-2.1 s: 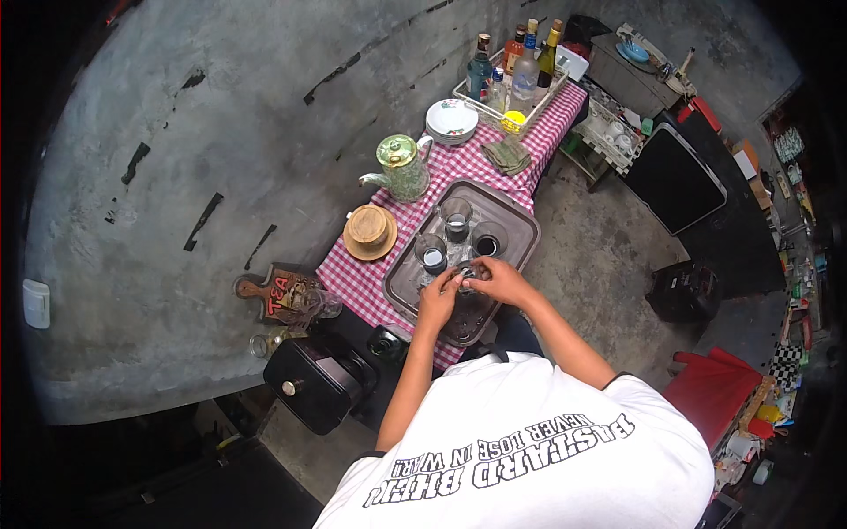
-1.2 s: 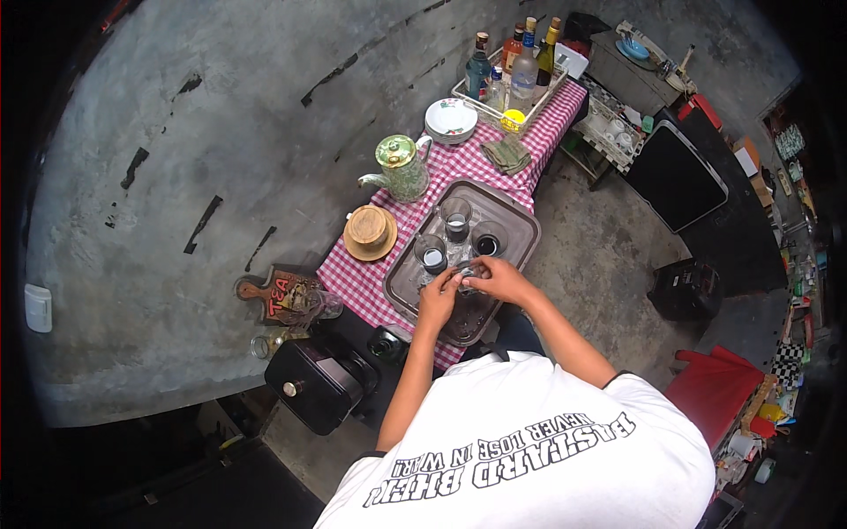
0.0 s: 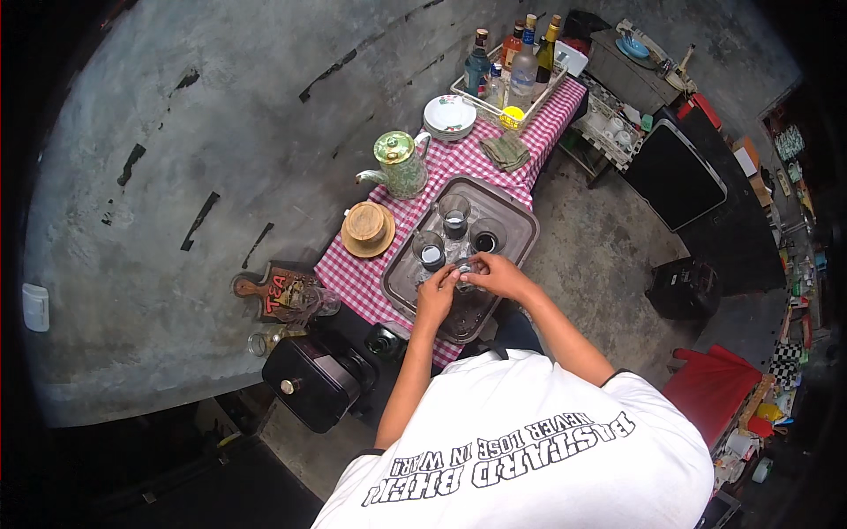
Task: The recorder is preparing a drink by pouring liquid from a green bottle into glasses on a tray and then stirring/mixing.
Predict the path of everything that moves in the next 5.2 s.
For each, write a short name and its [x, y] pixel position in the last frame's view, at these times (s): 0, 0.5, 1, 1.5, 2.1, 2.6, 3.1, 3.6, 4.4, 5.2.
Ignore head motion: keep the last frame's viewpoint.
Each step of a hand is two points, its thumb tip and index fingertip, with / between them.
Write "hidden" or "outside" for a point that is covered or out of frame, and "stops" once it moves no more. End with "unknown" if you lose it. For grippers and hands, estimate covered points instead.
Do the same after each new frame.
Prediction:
right hand: [463, 278]/[471, 262] [463, 278]/[472, 262] [463, 277]/[473, 262] [463, 277]/[471, 264] [458, 278]/[466, 266] [452, 274]/[461, 267] [452, 267]/[463, 264] [454, 266]/[463, 264] [450, 262]/[463, 269] [466, 279]/[460, 262]

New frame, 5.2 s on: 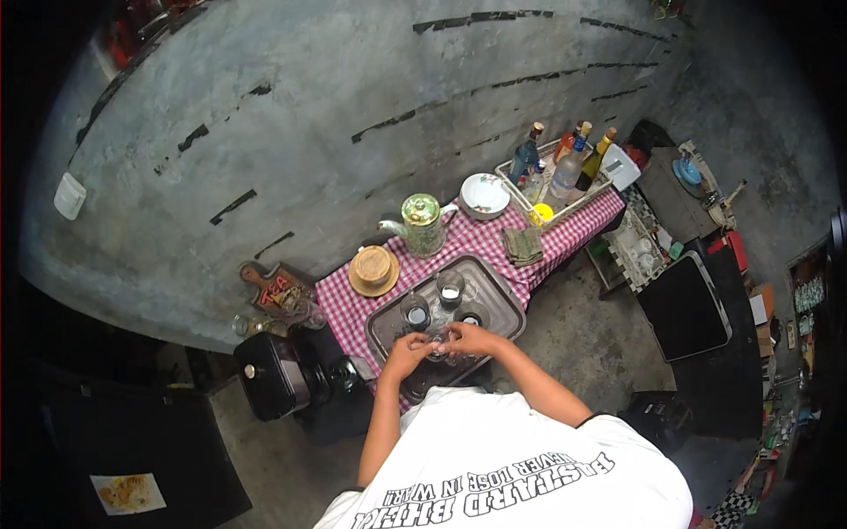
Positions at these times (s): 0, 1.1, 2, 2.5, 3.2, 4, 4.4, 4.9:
clear drinking glass: [439, 345] [442, 347] [435, 347] [456, 359] [422, 364] [412, 388] [412, 393] [405, 388]
square green bottle with blue label: [345, 376] [345, 376] [345, 376] [345, 376] [345, 376] [363, 368] stops
left hand: [435, 346]/[430, 342] [440, 344]/[430, 342] [443, 361]/[422, 334] [457, 381]/[442, 347] [371, 386]/[342, 352] [379, 390]/[342, 348] [381, 389]/[344, 348] [381, 384]/[354, 355]
right hand: [438, 349]/[441, 331] [444, 347]/[449, 337] [441, 345]/[437, 330] [454, 370]/[451, 337] [414, 377]/[422, 343] [400, 398]/[417, 370] [400, 405]/[415, 376] [395, 401]/[409, 373]

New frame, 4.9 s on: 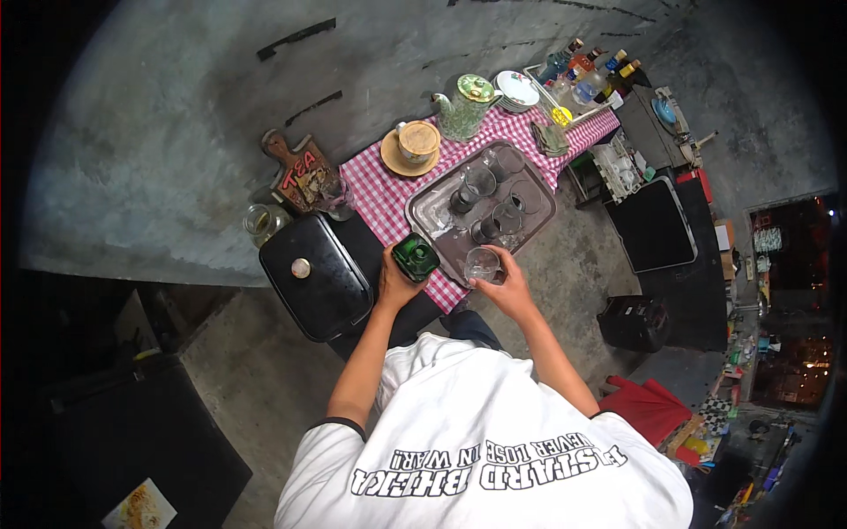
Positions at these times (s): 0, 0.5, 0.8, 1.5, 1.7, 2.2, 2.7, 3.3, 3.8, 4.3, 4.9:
clear drinking glass: [482, 266] [495, 262] [506, 251] [477, 219] [463, 226] [435, 256] [436, 272] [445, 267] [446, 259] [453, 254] [458, 253]
square green bottle with blue label: [414, 258] [426, 263] [439, 277] [425, 286] [411, 292] [375, 307] [358, 284] [372, 280] [374, 274] [382, 274] [391, 272]
left hand: [429, 274]/[399, 243] [439, 281]/[409, 248] [458, 300]/[423, 260] [454, 324]/[442, 292] [441, 332]/[429, 297] [401, 357]/[371, 285] [373, 333]/[325, 250] [382, 325]/[347, 247] [379, 315]/[348, 240] [383, 313]/[357, 239] [390, 309]/[373, 240]
right hand: [471, 283]/[483, 249] [484, 279]/[495, 246] [496, 269]/[504, 231] [455, 235]/[483, 189] [438, 242]/[473, 198] [406, 271]/[451, 222] [424, 304]/[441, 239] [437, 296]/[441, 240] [439, 285]/[438, 230] [446, 277]/[442, 226] [453, 274]/[449, 230]

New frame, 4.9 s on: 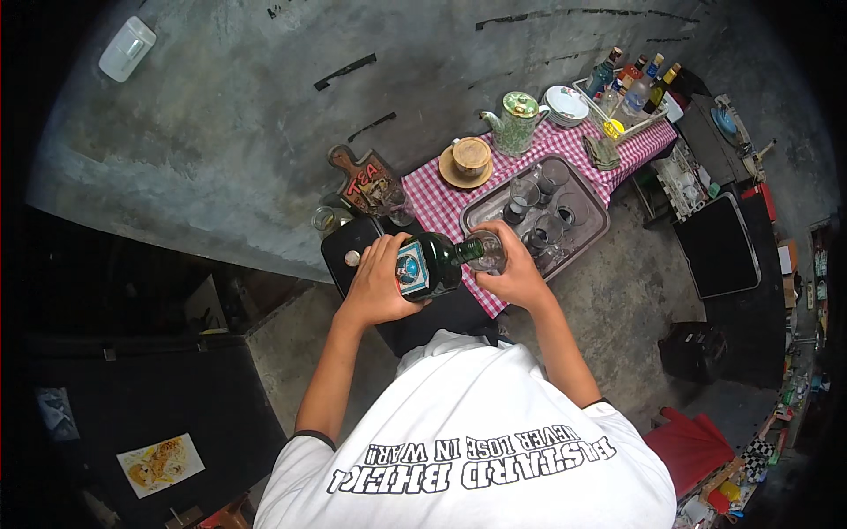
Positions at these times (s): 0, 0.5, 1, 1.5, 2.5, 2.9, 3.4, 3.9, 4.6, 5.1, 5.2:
clear drinking glass: [484, 253] [492, 253] [494, 253] [498, 260] [501, 292] [497, 298] [498, 302] stops
square green bottle with blue label: [426, 266] [434, 265] [437, 264] [440, 267] [442, 283] [439, 287] [438, 292] stops
left hand: [423, 298]/[410, 237] [429, 296]/[417, 236] [429, 294]/[423, 235] [431, 296]/[426, 238] [429, 305]/[435, 251] [421, 311]/[435, 256] [421, 313]/[435, 260] stops
right hand: [479, 272]/[477, 232] [485, 271]/[485, 232] [481, 268]/[487, 235] [483, 275]/[489, 240] [485, 301]/[501, 272] [484, 309]/[500, 279] [486, 314]/[498, 282] stops

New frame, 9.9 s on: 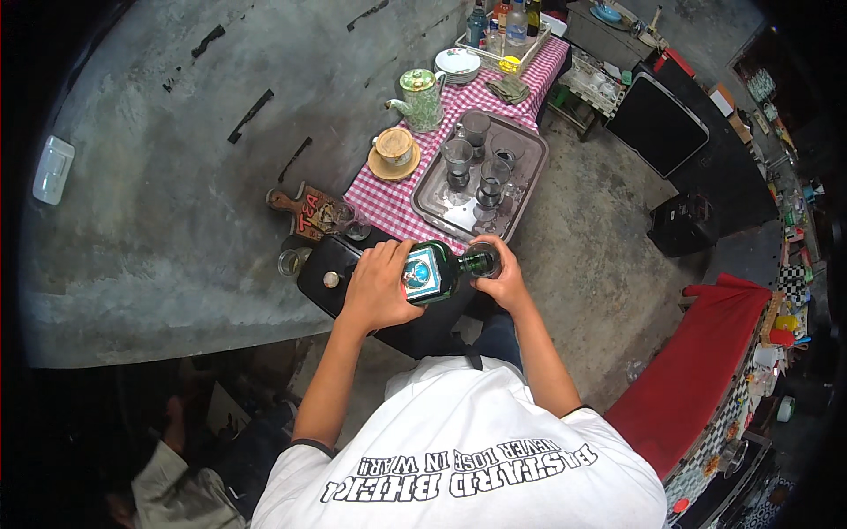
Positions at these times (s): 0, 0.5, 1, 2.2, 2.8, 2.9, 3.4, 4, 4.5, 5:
clear drinking glass: [484, 261] [484, 261] [484, 262] [487, 267] [487, 268] [487, 268] [487, 267] [487, 269] [484, 263] [471, 242]
square green bottle with blue label: [427, 272] [428, 273] [428, 273] [429, 274] [429, 275] [429, 275] [429, 276] [429, 276] [422, 275] [404, 271]
left hand: [419, 301]/[414, 243] [419, 302]/[413, 244] [419, 302]/[412, 244] [419, 303]/[416, 246] [418, 303]/[416, 247] [418, 304]/[416, 247] [419, 304]/[416, 246] [419, 305]/[417, 246] [415, 305]/[409, 244] [414, 303]/[384, 246]
right hand: [475, 282]/[475, 245] [476, 282]/[475, 244] [475, 282]/[475, 245] [478, 287]/[479, 250] [477, 289]/[478, 251] [477, 289]/[478, 251] [477, 287]/[479, 250] [477, 289]/[479, 251] [475, 285]/[474, 244] [464, 271]/[457, 225]

